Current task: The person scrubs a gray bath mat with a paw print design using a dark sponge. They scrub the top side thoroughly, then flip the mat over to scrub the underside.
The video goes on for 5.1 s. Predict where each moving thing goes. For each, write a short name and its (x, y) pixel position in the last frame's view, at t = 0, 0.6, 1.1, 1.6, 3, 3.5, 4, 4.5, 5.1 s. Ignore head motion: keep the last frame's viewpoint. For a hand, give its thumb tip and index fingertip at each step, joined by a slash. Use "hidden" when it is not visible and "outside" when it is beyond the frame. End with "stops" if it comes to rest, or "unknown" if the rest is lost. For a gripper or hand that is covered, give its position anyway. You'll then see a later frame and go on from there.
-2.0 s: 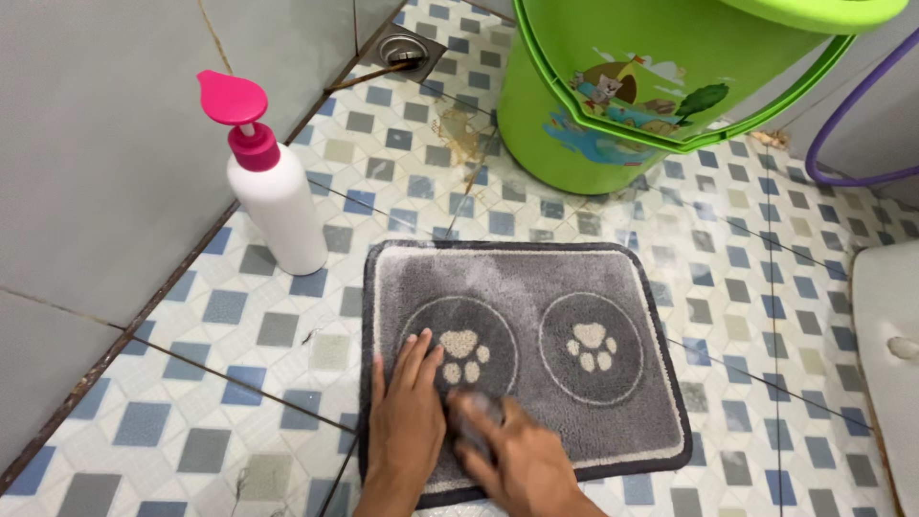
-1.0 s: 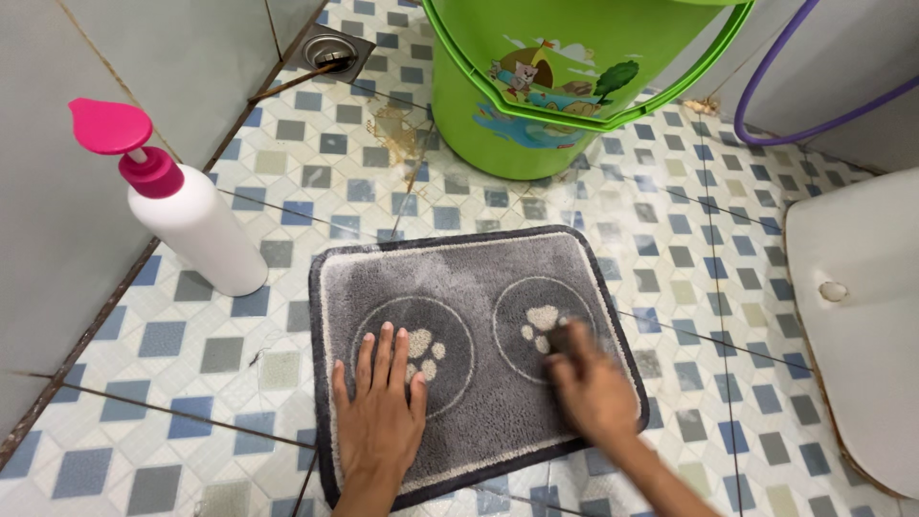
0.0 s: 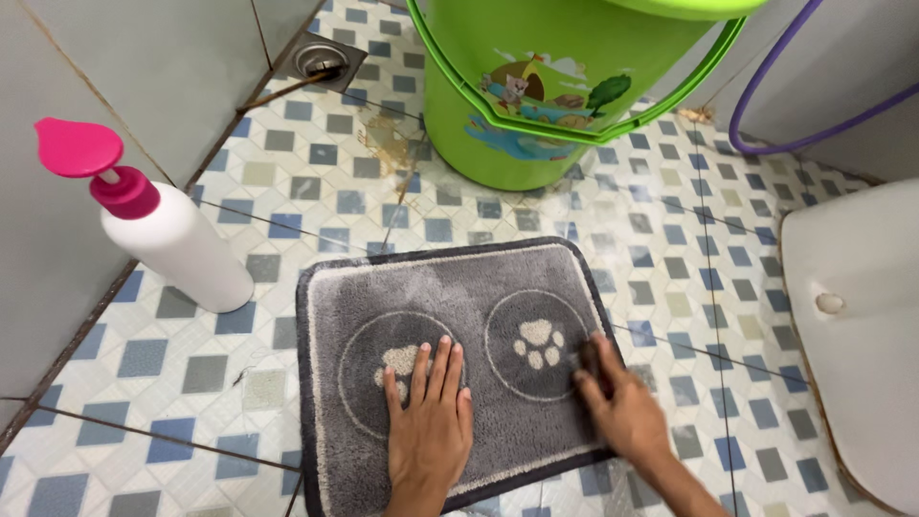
dark scrubbing sponge: (596, 369) (616, 366) (656, 393) (610, 372) (470, 356) (484, 336) (499, 311) (541, 288) (494, 280)
left hand: (468, 392)/(454, 347) (465, 387)/(454, 344) (460, 387)/(450, 344) (465, 387)/(455, 343) (457, 390)/(447, 349) (456, 387)/(441, 346) (455, 390)/(440, 350) (436, 333)/(420, 293) (433, 328)/(416, 283)
right hand: (573, 373)/(586, 329) (596, 362)/(623, 323) (636, 388)/(661, 348) (594, 373)/(605, 333) (464, 380)/(458, 343) (474, 352)/(475, 318) (491, 324)/(497, 302) (521, 300)/(534, 272) (475, 291)/(480, 255)

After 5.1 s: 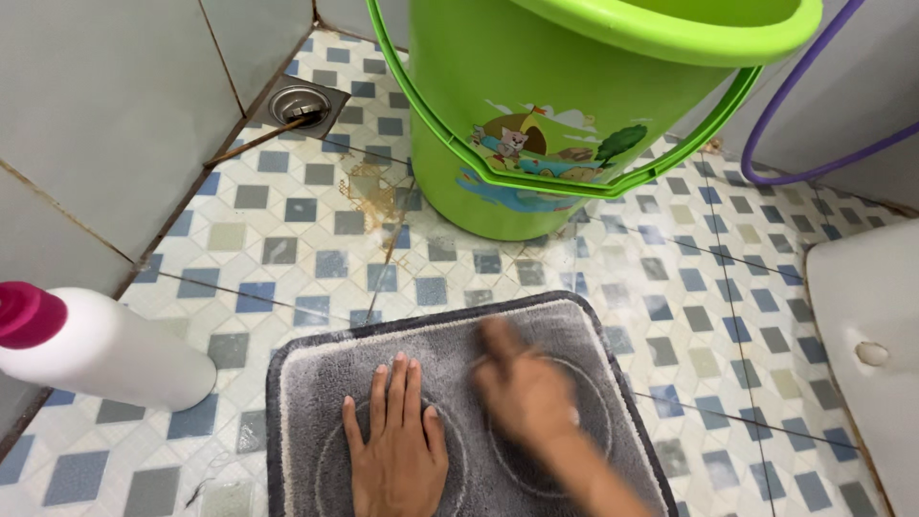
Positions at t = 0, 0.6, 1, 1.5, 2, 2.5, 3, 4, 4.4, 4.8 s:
dark scrubbing sponge: (498, 353) (450, 375) (555, 326) (569, 306) (600, 309) (585, 326) (596, 327) (587, 336) (562, 390) (509, 360)
right hand: (477, 367)/(482, 323) (457, 384)/(460, 336) (540, 322)/(558, 292) (548, 303)/(574, 271) (573, 302)/(596, 268) (554, 324)/(570, 285) (577, 336)/(594, 300) (565, 339)/(576, 296) (552, 407)/(545, 351) (498, 377)/(501, 327)

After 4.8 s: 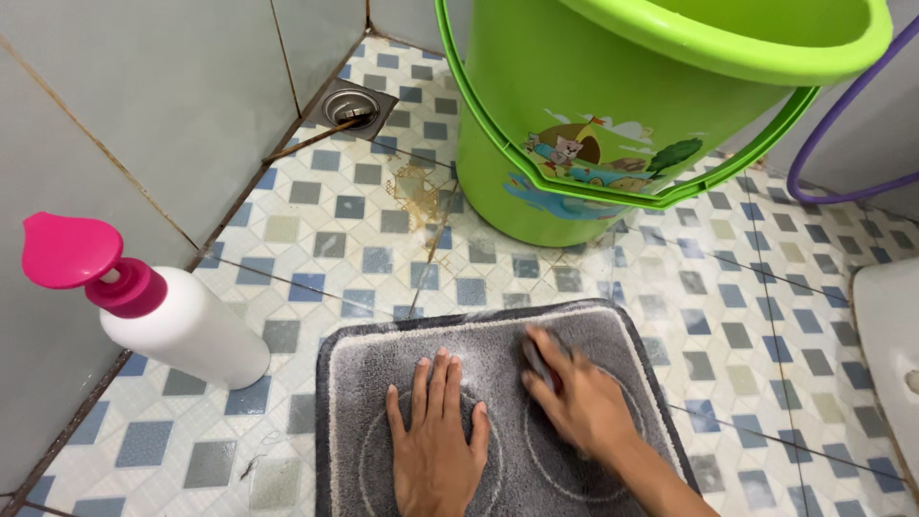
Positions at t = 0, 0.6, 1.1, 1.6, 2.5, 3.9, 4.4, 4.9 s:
dark scrubbing sponge: (546, 362) (584, 413) (575, 435) (581, 436) (594, 419) (679, 455) (678, 487) (676, 499)
left hand: (477, 410)/(451, 360) (490, 439)/(481, 388) (518, 485)/(505, 432) (514, 479)/(502, 430) (518, 482)/(505, 429) outside/(501, 471) stops
right hand: (534, 378)/(538, 328) (569, 434)/(576, 375) (562, 461)/(563, 394) (571, 460)/(578, 396) (586, 436)/(600, 381) (658, 458)/(678, 408) (654, 493)/(666, 433) (659, 509)/(668, 449)

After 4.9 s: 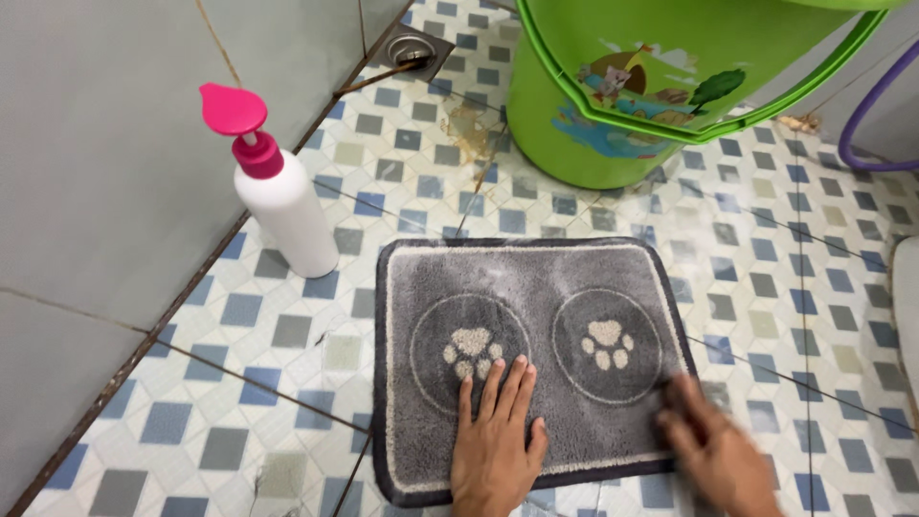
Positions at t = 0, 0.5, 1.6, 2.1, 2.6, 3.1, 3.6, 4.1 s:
dark scrubbing sponge: (678, 411) (665, 433) (638, 418) (591, 432) (547, 430) (529, 422) (510, 400) (512, 360)
left hand: (541, 423)/(527, 369) (542, 422)/(527, 371) (495, 398)/(484, 347) (492, 394)/(484, 342) (488, 389)/(480, 345) (473, 362)/(468, 328) (473, 323)/(463, 279) (471, 324)/(457, 281)
right hand: (661, 417)/(676, 371) (647, 440)/(654, 386) (621, 432)/(623, 374) (588, 465)/(568, 410) (550, 458)/(530, 395) (527, 444)/(515, 385) (496, 408)/(493, 366) (513, 387)/(495, 333)

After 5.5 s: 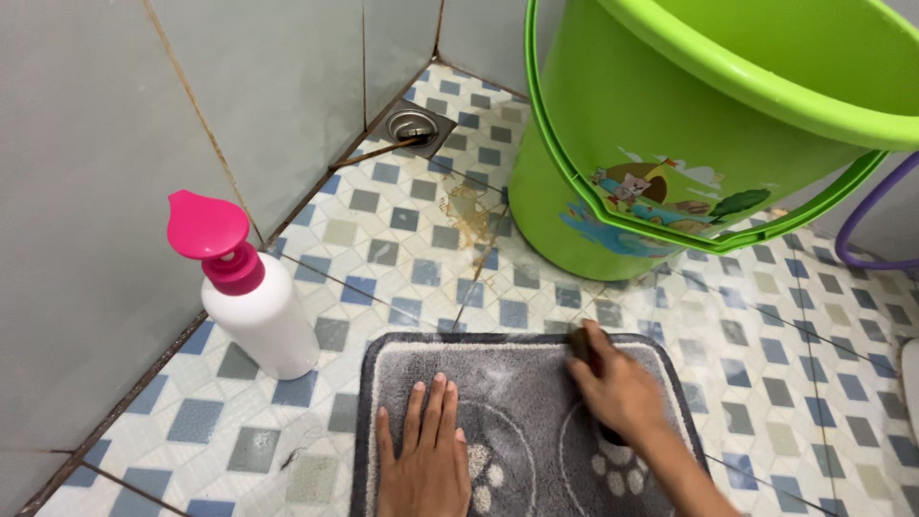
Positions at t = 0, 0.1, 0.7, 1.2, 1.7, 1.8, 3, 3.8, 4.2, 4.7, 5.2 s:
dark scrubbing sponge: (589, 359) (538, 370) (477, 382) (504, 371) (549, 348) (478, 379) (458, 461) (546, 412) (512, 508) outside outside
left hand: (458, 436)/(446, 386) (458, 435)/(445, 385) (458, 433)/(443, 384) (458, 433)/(442, 387) (435, 494)/(411, 440) (431, 493)/(408, 440) (424, 499)/(402, 444) (426, 508)/(406, 454) outside outside outside
right hand: (569, 364)/(582, 320) (532, 384)/(541, 342) (473, 407)/(475, 343) (494, 388)/(502, 335) (533, 351)/(548, 305) (478, 395)/(479, 346) (453, 489)/(442, 424) (524, 421)/(532, 364) outside/(489, 472) outside/(461, 502) outside/(443, 512)

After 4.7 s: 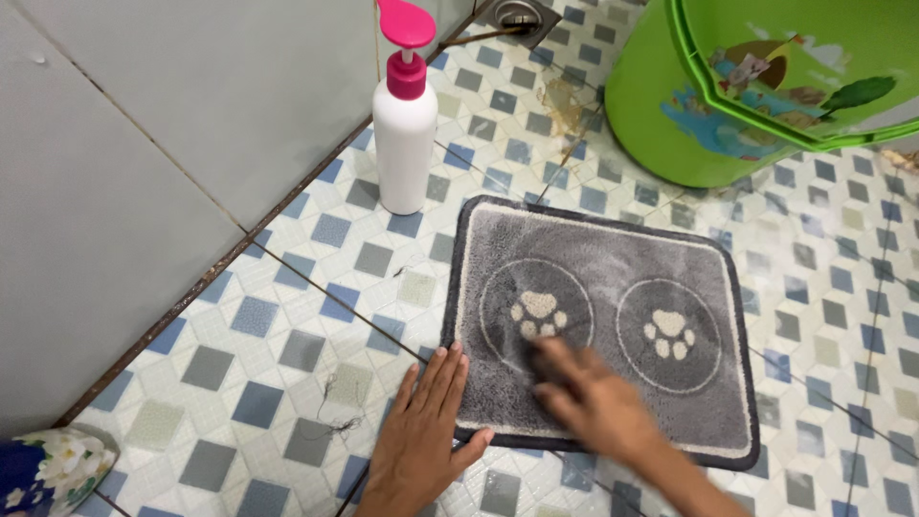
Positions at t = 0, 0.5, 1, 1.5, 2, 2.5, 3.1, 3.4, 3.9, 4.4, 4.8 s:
dark scrubbing sponge: (554, 369) (539, 374) (539, 358) (513, 352) (496, 361) (489, 342) (466, 398) (508, 272) (503, 241) (510, 251) (492, 354)
left hand: (490, 433)/(459, 357) (495, 429)/(464, 353) (497, 447)/(453, 358) (498, 442)/(443, 349) (497, 446)/(438, 347) (501, 450)/(431, 348) (503, 445)/(430, 352) (503, 445)/(434, 355) (446, 391)/(442, 353) (453, 393)/(444, 353) (458, 393)/(445, 355)
right hand: (542, 393)/(535, 342) (524, 399)/(521, 344) (528, 377)/(533, 330) (500, 379)/(502, 323) (495, 386)/(490, 336) (486, 366)/(481, 328) (464, 430)/(435, 383) (491, 292)/(489, 250) (488, 258)/(496, 221) (493, 271)/(495, 235) (497, 378)/(467, 344)

